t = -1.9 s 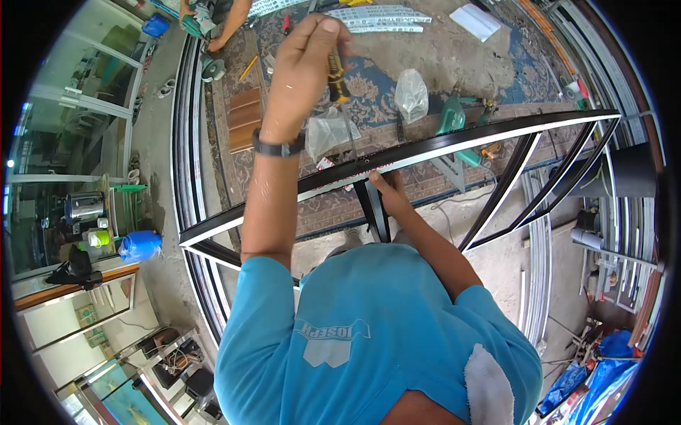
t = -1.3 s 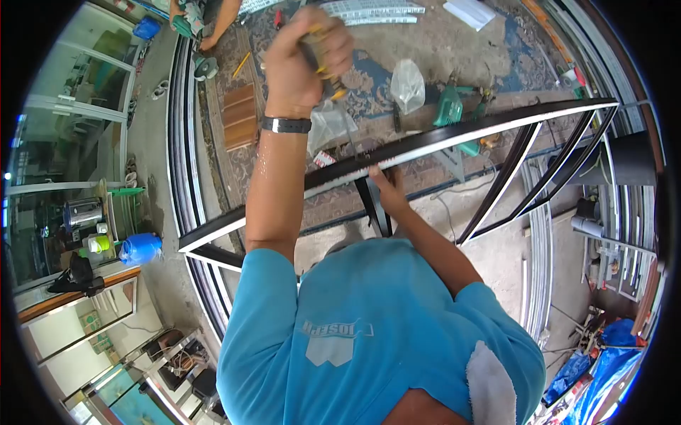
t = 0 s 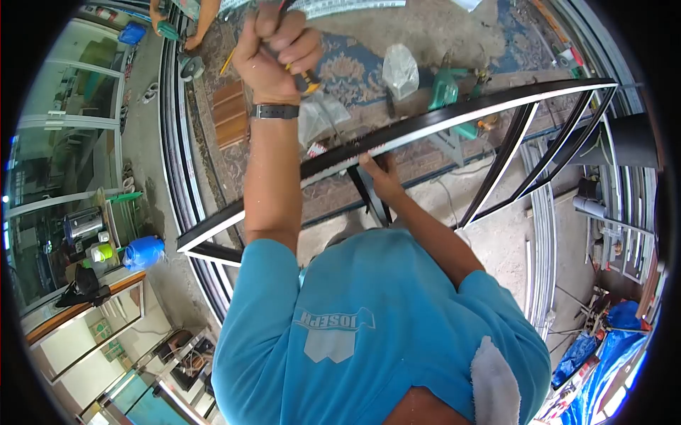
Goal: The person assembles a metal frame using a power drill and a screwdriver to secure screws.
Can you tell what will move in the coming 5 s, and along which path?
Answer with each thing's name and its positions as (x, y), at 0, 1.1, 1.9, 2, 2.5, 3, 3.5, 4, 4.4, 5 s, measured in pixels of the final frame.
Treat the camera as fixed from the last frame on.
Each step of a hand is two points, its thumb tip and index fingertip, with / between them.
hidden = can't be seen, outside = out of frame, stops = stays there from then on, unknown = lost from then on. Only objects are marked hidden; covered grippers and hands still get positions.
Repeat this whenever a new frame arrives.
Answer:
yellow and black screwdriver: (308, 81) (317, 69) (303, 86) (294, 85) (307, 81) (295, 74) (309, 78) (308, 79) (316, 76) (321, 78)
left hand: (252, 14)/(271, 31) (296, 10)/(303, 30) (262, 21)/(282, 33) (253, 20)/(274, 36) (277, 14)/(298, 24) (266, 12)/(285, 24) (271, 11)/(296, 30) (250, 14)/(275, 23) (275, 13)/(295, 18) (285, 8)/(301, 19)
right hand: (361, 154)/(357, 150) (361, 157)/(361, 148) (361, 154)/(358, 153) (361, 152)/(358, 151) (360, 156)/(359, 153) (361, 154)/(357, 154) (360, 156)/(358, 150) (359, 156)/(356, 149) (358, 157)/(355, 151) (345, 176)/(350, 156)

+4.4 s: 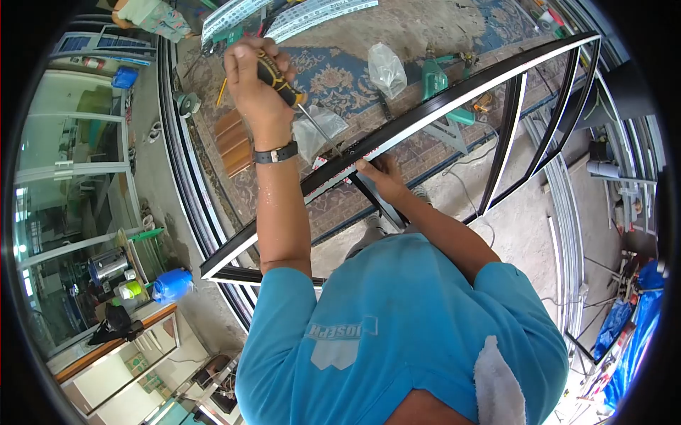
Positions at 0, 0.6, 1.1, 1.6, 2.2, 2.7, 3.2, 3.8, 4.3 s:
yellow and black screwdriver: (293, 97) (300, 99) (301, 98) (276, 95) (313, 157) (336, 152) (350, 180) (330, 167) (337, 175)
black and white aluminum frame: (375, 146) (371, 148) (372, 146) (391, 155) (405, 226) (407, 224) (405, 224) (406, 228) (410, 237)
left hand: (240, 48)/(261, 47) (246, 42)/(265, 48) (246, 42)/(270, 46) (248, 43)/(259, 32) (308, 175)/(313, 156) (362, 170)/(361, 162) (362, 188)/(361, 178) (358, 186)/(355, 176) (359, 189)/(355, 176)
right hand: (356, 164)/(353, 158) (348, 185)/(349, 165) (352, 178)/(353, 164) (371, 172)/(376, 172) (419, 248)/(398, 207) (412, 231)/(411, 188) (412, 230)/(409, 194) (416, 237)/(410, 192) (419, 244)/(414, 204)

